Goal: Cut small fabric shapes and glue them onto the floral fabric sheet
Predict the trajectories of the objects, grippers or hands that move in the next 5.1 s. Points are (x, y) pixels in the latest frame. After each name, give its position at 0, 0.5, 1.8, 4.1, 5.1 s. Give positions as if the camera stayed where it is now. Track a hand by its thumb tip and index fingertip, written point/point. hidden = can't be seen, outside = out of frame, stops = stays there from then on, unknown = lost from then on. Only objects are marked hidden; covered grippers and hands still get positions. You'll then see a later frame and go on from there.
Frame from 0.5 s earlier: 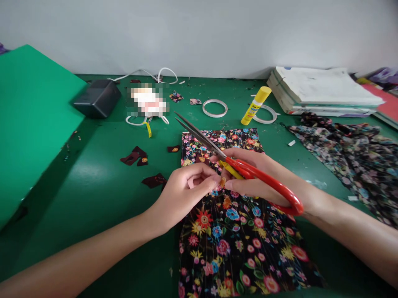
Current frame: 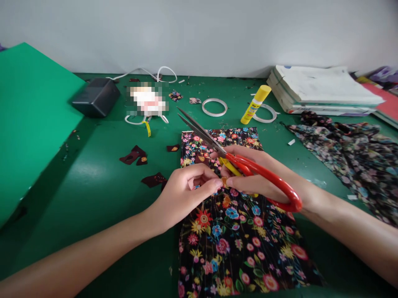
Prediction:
red and yellow handled scissors: (229, 158) (225, 169) (227, 165) (244, 180) (241, 179)
small orange fabric cutout: (225, 182) (223, 192) (225, 192) (193, 160) (193, 160)
left hand: (223, 180)/(220, 188) (225, 187)/(220, 192) (224, 187)/(219, 196) (194, 162)/(189, 174) (193, 162)/(190, 173)
right hand: (222, 184)/(219, 169) (223, 195)/(207, 166) (221, 189)/(208, 163) (261, 211)/(225, 177) (260, 210)/(226, 181)

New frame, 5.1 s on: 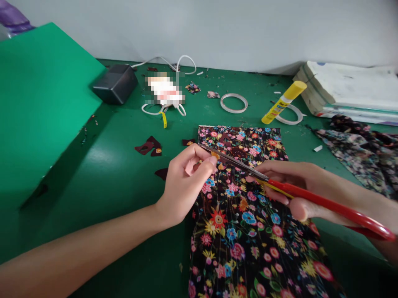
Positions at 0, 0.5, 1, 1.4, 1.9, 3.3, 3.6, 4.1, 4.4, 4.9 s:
red and yellow handled scissors: (271, 182) (270, 180) (280, 164) (289, 148) (286, 150) (280, 159) (292, 163) (291, 170) (286, 175) (283, 174)
small orange fabric cutout: (215, 156) (215, 155) (245, 209) (240, 189) hidden (242, 189) (237, 182) (231, 177) (229, 175) (228, 172)
left hand: (214, 157)/(209, 169) (216, 158)/(212, 169) (237, 201)/(242, 209) (230, 185)/(240, 196) (245, 198)/(245, 204) (239, 185)/(241, 196) (235, 177)/(237, 190) (228, 176)/(234, 184) (229, 182)/(238, 189) (228, 181)/(242, 190)
right hand: (303, 221)/(248, 182) (286, 209)/(249, 180) unknown

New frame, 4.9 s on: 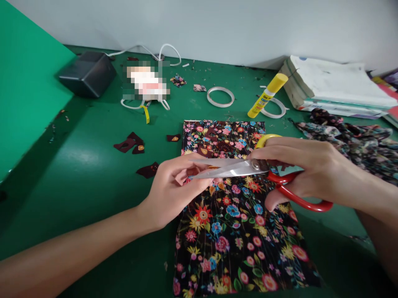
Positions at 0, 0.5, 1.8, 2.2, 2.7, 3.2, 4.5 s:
red and yellow handled scissors: (264, 167) (263, 168) (259, 147) (252, 147) (257, 142) (250, 164) (254, 177)
small orange fabric cutout: (211, 168) hidden (221, 186) stops
maroon fabric scrap with orange motif: (204, 151) (204, 151) (204, 151) (205, 150) (205, 150) (231, 177) (196, 149)
left hand: (210, 177)/(222, 186) (212, 175)/(227, 183) (219, 189)/(216, 204) (201, 150)/(206, 146) (201, 151)/(202, 149) (231, 183)/(229, 171) (197, 150)/(196, 161)
right hand: (264, 207)/(251, 162) (266, 208)/(251, 162) (247, 172)/(245, 136) (241, 165)/(241, 140) (242, 155)/(245, 136) (237, 186)/(229, 160) (251, 220)/(231, 173)

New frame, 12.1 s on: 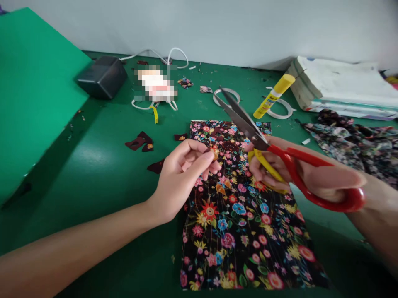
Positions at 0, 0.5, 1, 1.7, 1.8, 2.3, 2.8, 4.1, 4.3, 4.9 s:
red and yellow handled scissors: hidden (268, 154) (275, 148) (266, 152) (266, 154) (274, 153) (266, 173) (263, 175) stops
maroon fabric scrap with orange motif: (215, 153) (241, 195) (238, 176) (237, 186) (237, 185) (220, 160) (202, 145) (204, 147) stops
left hand: (212, 152)/(208, 160) (242, 188)/(235, 193) (241, 184)/(236, 190) (241, 190)/(230, 196) (239, 188)/(232, 193) (224, 165)/(219, 178) (207, 149)/(206, 162) (209, 151)/(207, 164) stops

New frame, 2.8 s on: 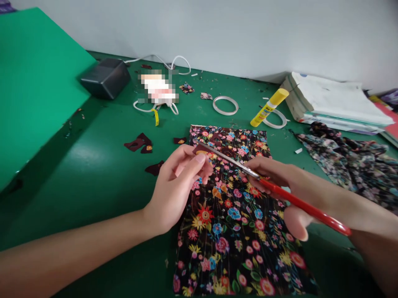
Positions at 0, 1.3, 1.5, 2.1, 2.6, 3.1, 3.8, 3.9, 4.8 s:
right hand: (260, 231)/(242, 178) (257, 222)/(235, 179) (259, 221)/(236, 181) (259, 221)/(239, 181) (254, 215)/(240, 179) (253, 213)/(236, 179) (252, 212)/(236, 179) (252, 207)/(236, 179) (258, 211)/(237, 183)

